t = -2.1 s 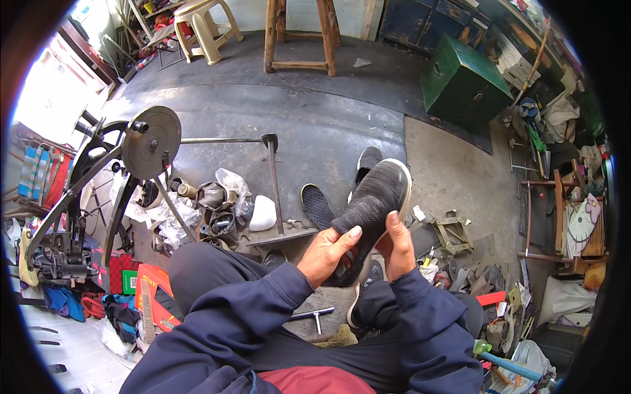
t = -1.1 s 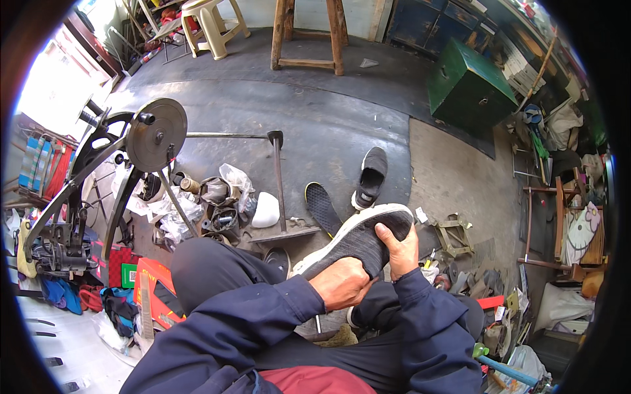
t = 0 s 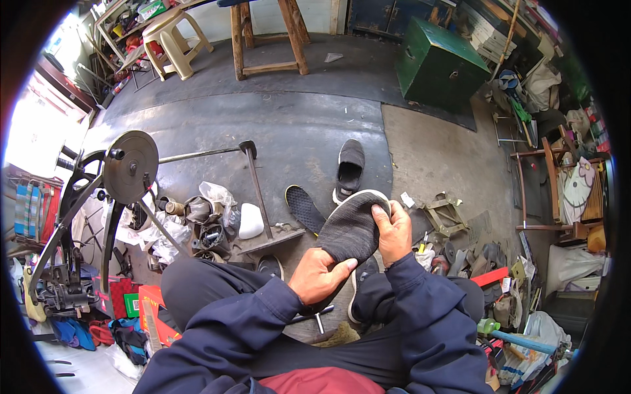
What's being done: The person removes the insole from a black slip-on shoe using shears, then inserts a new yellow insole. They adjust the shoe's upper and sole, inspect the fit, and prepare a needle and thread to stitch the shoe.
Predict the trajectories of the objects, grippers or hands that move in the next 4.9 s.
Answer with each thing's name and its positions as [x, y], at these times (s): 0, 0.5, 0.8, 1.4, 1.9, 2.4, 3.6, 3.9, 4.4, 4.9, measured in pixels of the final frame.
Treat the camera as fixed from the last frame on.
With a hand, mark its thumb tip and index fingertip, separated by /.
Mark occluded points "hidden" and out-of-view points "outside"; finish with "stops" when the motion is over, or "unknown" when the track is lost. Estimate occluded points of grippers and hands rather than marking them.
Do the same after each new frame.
black slip-on shoe with white sole: [349, 232] [337, 237] [357, 209] [339, 205] [339, 206] [341, 215] [279, 235] [329, 209] [354, 188] [350, 196]
stained beige canvas cloth: hidden [151, 375] [151, 375] [151, 375] [151, 375] [151, 375] [151, 375] [151, 375] [151, 375] outside
left hand: [354, 264]/[361, 252] [355, 276]/[354, 268] [362, 255]/[356, 233] [300, 205]/[323, 208] [310, 205]/[330, 206] [354, 248]/[352, 218] [278, 240]/[288, 232] [279, 298]/[275, 278] outside outside
right hand: [375, 207]/[372, 207] [368, 207]/[372, 195] [400, 194]/[402, 181] [398, 199]/[394, 181] [399, 195]/[392, 181] [394, 196]/[374, 191] [290, 241]/[286, 218] [337, 200]/[326, 200] [367, 177]/[345, 178] [362, 186]/[343, 185]

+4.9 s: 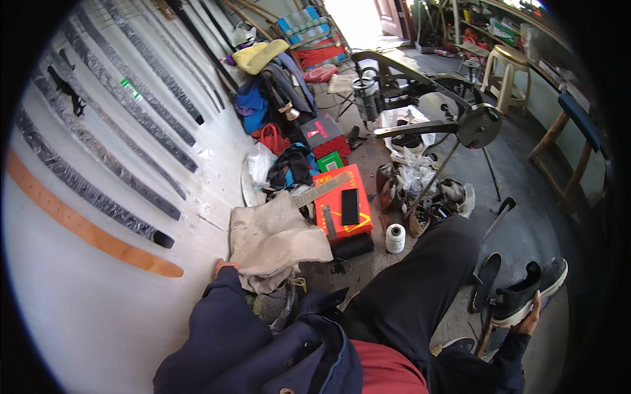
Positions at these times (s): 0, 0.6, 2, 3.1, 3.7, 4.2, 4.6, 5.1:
black slip-on shoe with white sole: [527, 294] [527, 290] [540, 323] hidden [539, 382] [494, 302] [499, 301] [501, 289]
stained beige canvas cloth: [276, 241] [285, 206] [453, 290] [567, 341] [471, 309] [465, 309] [461, 303] [509, 357]
left hand: [237, 265]/[224, 263] [269, 193]/[268, 190] [390, 266]/[382, 275] unknown
right hand: [538, 295]/[531, 284] [539, 292]/[532, 282] [546, 329]/[545, 316] unknown

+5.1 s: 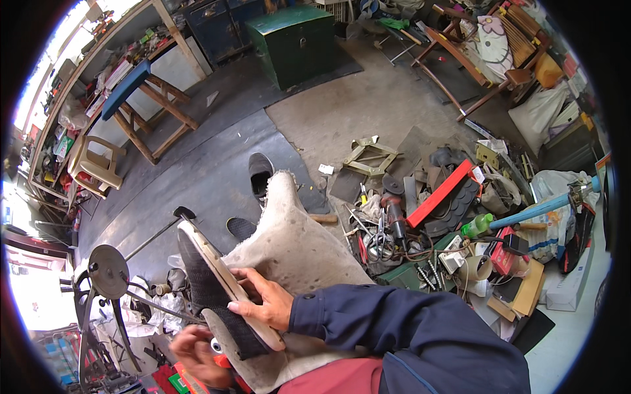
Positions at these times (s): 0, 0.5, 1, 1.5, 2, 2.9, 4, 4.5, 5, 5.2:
black slip-on shoe with white sole: [223, 291] [220, 293] [228, 289] [234, 284] [239, 277] [236, 274] stops
small stitching awl: hidden hidden hidden hidden [356, 269] [287, 314] [284, 320] stops
left hand: [197, 343]/[190, 334] [225, 309]/[221, 292] [235, 301]/[226, 283] unknown
right hand: [232, 307]/[231, 271] [233, 313]/[230, 273] [344, 258]/[346, 252] [361, 292]/[361, 293] [349, 250]/[345, 249] [287, 312]/[294, 317] [286, 320]/[295, 323] stops

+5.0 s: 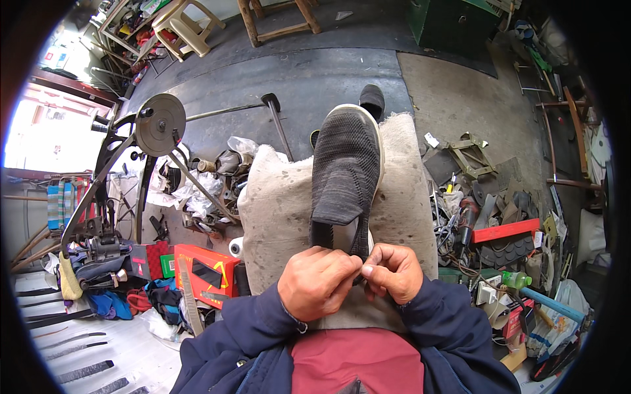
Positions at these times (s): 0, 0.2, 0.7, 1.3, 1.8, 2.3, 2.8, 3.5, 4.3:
small stitching awl: [362, 268] [362, 269] [357, 276] [369, 267] [373, 262] [376, 256] [372, 255] [366, 255] [461, 245]
left hand: [351, 276]/[359, 264] [351, 277]/[360, 266] [348, 268]/[350, 261] [339, 271]/[341, 269] [411, 232]/[438, 203] [367, 259]/[382, 246] [375, 276]/[380, 261] [361, 255]/[366, 253] [340, 245]/[335, 233]
right hand: [362, 268]/[369, 273] [362, 269]/[368, 274] [363, 275]/[361, 277] [373, 261]/[366, 271] [378, 263]/[372, 266] [389, 265]/[381, 268] [378, 265]/[375, 267] [366, 268]/[368, 270] [466, 244]/[456, 250]

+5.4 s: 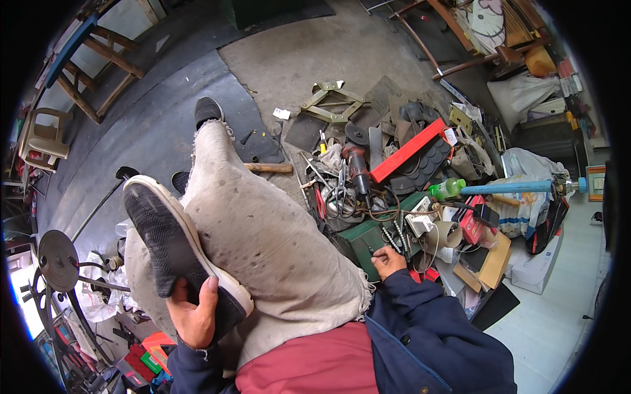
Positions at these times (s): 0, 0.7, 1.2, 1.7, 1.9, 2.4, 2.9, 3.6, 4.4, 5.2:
black slip-on shoe with white sole: [183, 254] [180, 271] [194, 282] [189, 283] [186, 283] [191, 274] [197, 269] [202, 244] [204, 252] [222, 255]
small stitching awl: [376, 254] [370, 215] [254, 288] [244, 286] [224, 282] [214, 269] [219, 259] [232, 239] [234, 233] hidden
left hand: [211, 282]/[186, 256] [201, 291]/[191, 261] [219, 301]/[195, 267] [204, 299]/[193, 274] [197, 296]/[185, 269] [202, 289]/[192, 263] [220, 285]/[203, 259] [224, 266]/[210, 237] [222, 265]/[204, 235] [194, 310]/[170, 302]
right hand: [371, 260]/[376, 255] [369, 219]/[367, 211] [253, 291]/[239, 277] [246, 290]/[226, 278] [231, 283]/[204, 271] [236, 278]/[204, 263] [244, 266]/[217, 257] [237, 236]/[234, 231] [230, 228]/[235, 229] [225, 238]/[219, 225]

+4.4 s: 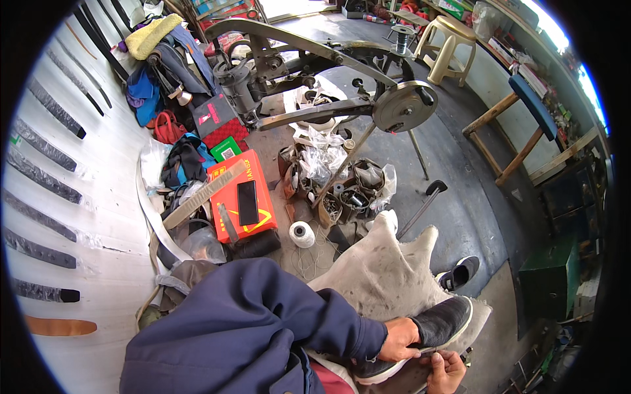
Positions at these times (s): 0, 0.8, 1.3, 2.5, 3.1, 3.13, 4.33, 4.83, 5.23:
black slip-on shoe with white sole: [422, 335] [416, 348] stops
spool of white thread: [302, 234] [302, 234] [304, 224] [460, 347] [496, 352] [497, 354] [450, 337] [310, 195] [302, 222]
left hand: [419, 357]/[438, 341] [303, 245]/[315, 219] [297, 227]/[294, 207] [403, 289]/[403, 294] [229, 180]/[234, 188] [229, 184]/[234, 191] [427, 385]/[465, 325] [324, 213]/[309, 175] [313, 237]/[298, 213]
right hand: [435, 355]/[431, 354] [440, 363]/[446, 357] [457, 356]/[472, 342] [479, 369]/[477, 331] [496, 374]/[495, 340] [496, 375]/[494, 339] [456, 375]/[434, 356] outside unknown

